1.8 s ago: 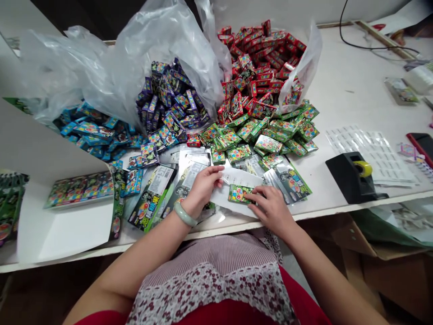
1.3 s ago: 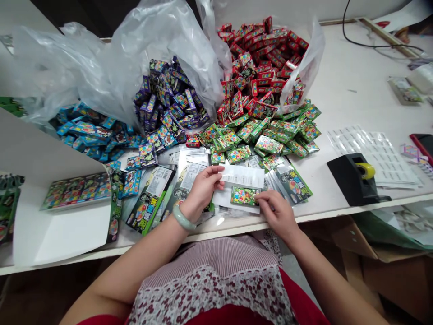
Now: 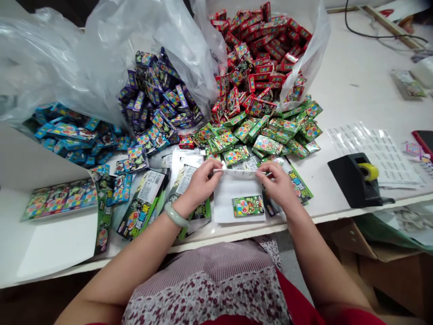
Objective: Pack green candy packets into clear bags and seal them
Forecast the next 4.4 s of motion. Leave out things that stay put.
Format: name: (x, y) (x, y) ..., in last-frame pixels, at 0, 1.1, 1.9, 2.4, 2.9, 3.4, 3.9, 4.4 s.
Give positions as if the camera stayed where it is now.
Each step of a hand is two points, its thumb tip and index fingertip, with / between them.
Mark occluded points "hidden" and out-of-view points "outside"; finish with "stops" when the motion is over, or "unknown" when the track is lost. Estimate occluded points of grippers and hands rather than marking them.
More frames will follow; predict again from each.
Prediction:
white sticker backing sheet: (238, 193) (238, 201) (234, 205) (234, 206) (234, 205) (230, 230) stops
green candy packet: (248, 206) (248, 206) (248, 206) (248, 206) (241, 221) (229, 204) (220, 216) (210, 229)
black and green printed candy pouch: (184, 190) (184, 190) (184, 190) (184, 190) (184, 190) (194, 201) (196, 196) (192, 190)
left hand: (222, 173)/(223, 173) (228, 176)/(228, 176) (226, 174)/(224, 178) (225, 176)/(225, 178) (225, 177)/(224, 178) (195, 186)/(192, 168) (177, 207)/(164, 186) (135, 206)/(143, 200)
right hand: (257, 173)/(257, 174) (248, 179)/(249, 174) (243, 178)/(245, 182) (248, 176)/(247, 173) (246, 226)/(238, 209) (239, 200)/(234, 197) (178, 193)/(176, 168) (151, 193)/(156, 186)

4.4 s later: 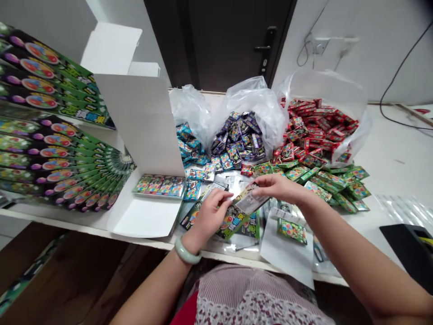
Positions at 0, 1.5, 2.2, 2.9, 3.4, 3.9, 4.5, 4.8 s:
black and green printed candy pouch: (242, 208) (243, 219) (250, 241) (251, 239) (248, 245) (249, 243) (246, 238) (246, 238)
left hand: (229, 200)/(234, 198) (236, 197)/(237, 192) (239, 209)/(241, 204) (247, 203)/(243, 200) (242, 217)/(244, 214) (245, 213)/(247, 212) (243, 205)/(243, 203) (244, 204)/(244, 203)

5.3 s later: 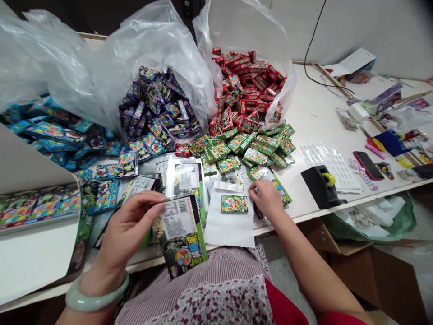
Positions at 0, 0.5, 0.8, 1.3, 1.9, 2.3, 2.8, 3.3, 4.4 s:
black and green printed candy pouch: (183, 236) (179, 238) (168, 251) (168, 249) (172, 244) (167, 241) (140, 216) (138, 217) (156, 215)
green candy packet: hidden hidden hidden hidden hidden (201, 163) (211, 158) (215, 163) (178, 211)
left hand: (161, 205)/(162, 202) (163, 206)/(167, 204) (164, 210)/(167, 210) (167, 208)/(166, 206) (171, 210)/(163, 206) (147, 206)/(145, 202) (102, 205)/(93, 198) (135, 240)/(167, 206) (161, 242)/(157, 190)
right hand: (252, 189)/(251, 191) (250, 184)/(252, 186) (171, 209)/(178, 210) (169, 203)/(175, 203) (171, 203)/(177, 201) (183, 198)/(178, 199) (214, 167)/(212, 161) (214, 173)/(215, 155) (195, 220)/(169, 196)

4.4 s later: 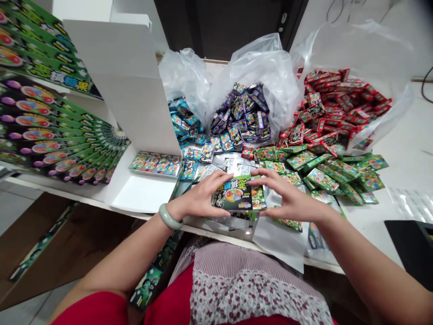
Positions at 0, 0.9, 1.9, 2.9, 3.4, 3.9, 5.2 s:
black and green printed candy pouch: (231, 193) (222, 177) (223, 181) (232, 188) (236, 190) (228, 183) (225, 181)
red candy packet: hidden (331, 135) (284, 168) (261, 186) (262, 188) hidden hidden
purple candy packet: hidden hidden (235, 135) (235, 135) (235, 135) (235, 135) (244, 169)
left hand: (230, 216)/(237, 175) (225, 189)/(223, 159) (227, 195)/(225, 169) (233, 208)/(234, 176) (237, 211)/(238, 178) (230, 202)/(227, 172) (227, 200)/(221, 170)
right hand: (261, 210)/(249, 183) (327, 137)/(324, 139) (285, 168)/(286, 152) (263, 202)/(249, 174) (261, 207)/(252, 176) (250, 165)/(244, 158) (248, 173)/(245, 164)

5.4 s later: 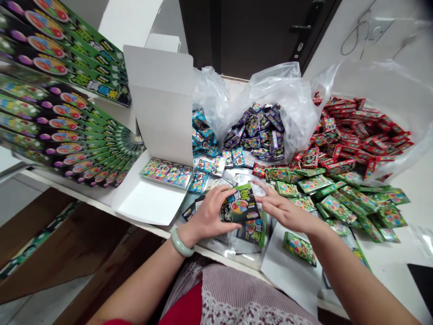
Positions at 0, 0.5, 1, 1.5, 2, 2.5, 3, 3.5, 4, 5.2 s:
black and green printed candy pouch: (237, 206) (228, 201) (223, 194) (225, 197) (241, 207) (245, 202) (243, 253) (243, 262) stops
blue candy packet: (238, 158) (233, 153) (260, 171) (257, 197) (278, 212) (270, 198) (250, 231) (247, 239) (257, 236) (248, 233)
left hand: (239, 224)/(236, 191) (230, 222)/(226, 188) (227, 212)/(222, 183) (228, 216)/(223, 186) (239, 228)/(243, 194) (247, 220)/(242, 187) (239, 240)/(233, 209) (240, 250)/(241, 221) (240, 241)/(241, 219) (241, 226)/(241, 220)
right hand: (260, 204)/(248, 201) (233, 161)/(239, 148) (256, 180)/(258, 166) (261, 209)/(254, 184) (270, 224)/(257, 194) (262, 209)/(262, 189) (256, 230)/(250, 217) (258, 238)/(250, 227) (268, 233)/(266, 227) (257, 231)/(260, 230)

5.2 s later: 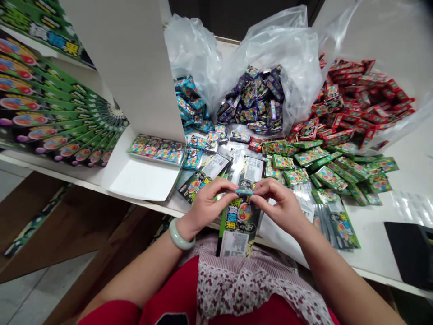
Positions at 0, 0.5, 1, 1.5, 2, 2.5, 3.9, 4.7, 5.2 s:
black and green printed candy pouch: (238, 225) (237, 225) (234, 224) (236, 226) (234, 225) (235, 225) (246, 217) (249, 222) (239, 221)
left hand: (237, 195)/(236, 190) (238, 188)/(236, 190) (234, 189)/(232, 192) (237, 191)/(233, 193) (238, 190)/(233, 192) (237, 193)/(236, 196) (237, 186)/(240, 184) (245, 190)/(245, 190) (242, 189)/(241, 191)
right hand: (252, 199)/(256, 199) (248, 191)/(252, 195) (249, 197)/(246, 196) (253, 200)/(249, 198) (254, 201)/(242, 194) (256, 200)/(246, 194) (309, 199)/(305, 197) (294, 189)/(293, 193) (245, 186)/(249, 189)

